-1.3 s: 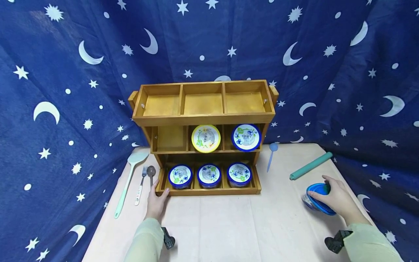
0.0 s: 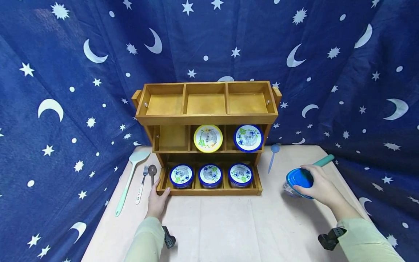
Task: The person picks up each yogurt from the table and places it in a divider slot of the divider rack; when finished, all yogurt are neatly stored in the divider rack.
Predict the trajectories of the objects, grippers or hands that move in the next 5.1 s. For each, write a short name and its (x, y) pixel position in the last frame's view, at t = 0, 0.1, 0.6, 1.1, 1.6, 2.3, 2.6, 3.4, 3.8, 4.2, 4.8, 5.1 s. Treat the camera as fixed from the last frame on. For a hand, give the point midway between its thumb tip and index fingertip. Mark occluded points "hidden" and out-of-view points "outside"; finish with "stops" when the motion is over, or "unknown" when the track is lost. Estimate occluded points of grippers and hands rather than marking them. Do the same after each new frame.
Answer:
yogurt cup with triangular blue lid: (299, 183) (297, 180) (289, 176) (280, 175) (267, 176) (240, 178) (226, 173) (192, 157) (178, 152) (174, 147) (173, 145) (173, 144)
right hand: (304, 177) (303, 177) (294, 174) (282, 174) (269, 176) (244, 180) (230, 175) (196, 160) (183, 154) (178, 149) stops

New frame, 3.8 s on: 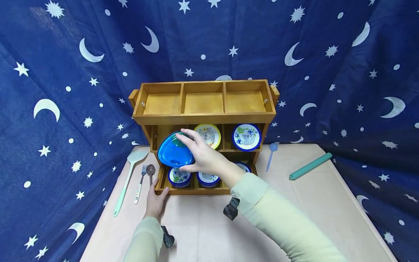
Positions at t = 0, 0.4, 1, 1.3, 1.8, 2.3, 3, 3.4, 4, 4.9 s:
yogurt cup with triangular blue lid: (176, 151) (172, 147) (171, 145) (171, 144) (168, 143) (168, 141) stops
right hand: (181, 153) (175, 149) (176, 147) (175, 147) (173, 146) (173, 143) (175, 141) (177, 142) (182, 151) (212, 154)

